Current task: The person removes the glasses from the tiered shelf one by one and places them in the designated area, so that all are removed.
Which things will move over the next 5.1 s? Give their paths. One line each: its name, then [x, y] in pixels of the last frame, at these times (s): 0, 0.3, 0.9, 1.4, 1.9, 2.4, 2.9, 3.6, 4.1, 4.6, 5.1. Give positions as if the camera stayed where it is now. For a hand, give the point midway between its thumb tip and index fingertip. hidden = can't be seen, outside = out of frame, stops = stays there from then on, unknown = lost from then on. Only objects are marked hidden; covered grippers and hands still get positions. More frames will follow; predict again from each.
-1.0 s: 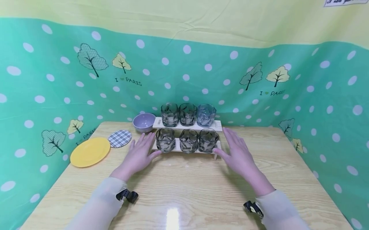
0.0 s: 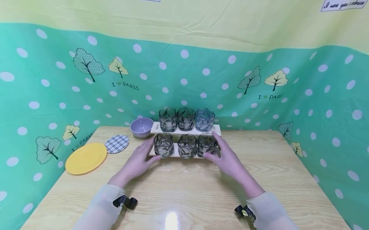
smoky gray glass: [207, 145] [207, 145] [207, 145] [207, 146] [208, 145] [208, 145] [210, 146] [220, 143] [232, 139] stops
right hand: [207, 142] [206, 144] [207, 143] [207, 143] [206, 142] [206, 142] [208, 143] [220, 140] [231, 136] stops

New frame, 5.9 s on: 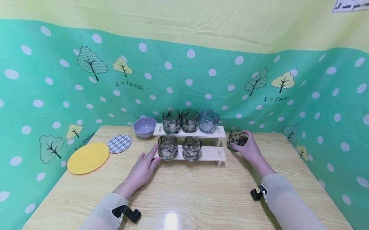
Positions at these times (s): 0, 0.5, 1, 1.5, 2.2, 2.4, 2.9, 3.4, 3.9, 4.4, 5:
right hand: [237, 138] [240, 137] [237, 131] [222, 129] [198, 139] [195, 141] [192, 144] [190, 146] unknown

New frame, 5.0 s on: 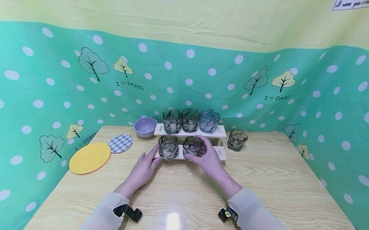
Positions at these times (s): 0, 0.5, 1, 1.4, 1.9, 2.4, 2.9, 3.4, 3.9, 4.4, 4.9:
smoky gray glass: [193, 148] [193, 148] [196, 148] [207, 148] [226, 147] [248, 145] [261, 143] [261, 143] [259, 143] [256, 144] [255, 143]
right hand: [189, 146] [190, 145] [194, 145] [204, 145] [225, 143] [248, 140] [262, 138] [261, 140] [260, 140] [258, 141] [257, 141]

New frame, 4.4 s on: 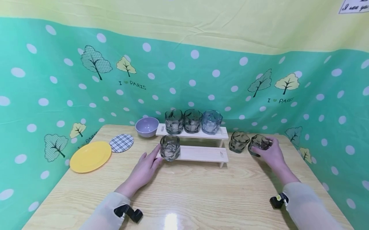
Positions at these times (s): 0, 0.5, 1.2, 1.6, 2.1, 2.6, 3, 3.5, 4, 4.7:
right hand: [260, 143] [259, 142] [261, 133] [247, 131] [218, 134] [196, 138] [184, 139] [175, 143] [170, 145] [168, 145]

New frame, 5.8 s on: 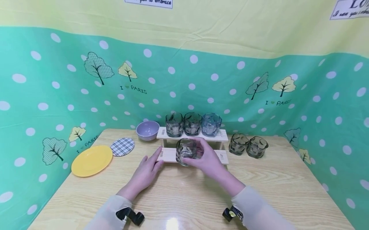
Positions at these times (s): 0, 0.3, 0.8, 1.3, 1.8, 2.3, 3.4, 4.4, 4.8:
smoky gray glass: [187, 152] [199, 151] [220, 147] [243, 145] [264, 143] [277, 143] [281, 146] [276, 150] [276, 150]
right hand: [184, 149] [197, 149] [220, 146] [243, 143] [264, 140] [279, 140] [286, 144] [280, 148] [279, 148]

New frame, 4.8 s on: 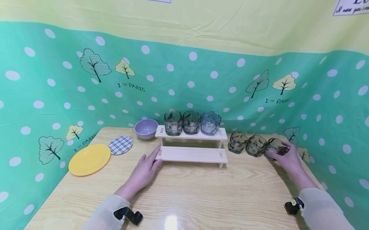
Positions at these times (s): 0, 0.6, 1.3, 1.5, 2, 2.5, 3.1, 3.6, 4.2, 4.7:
right hand: [278, 147] [281, 142] [266, 127] [256, 125] [234, 120] [218, 119] [212, 118] [211, 119] stops

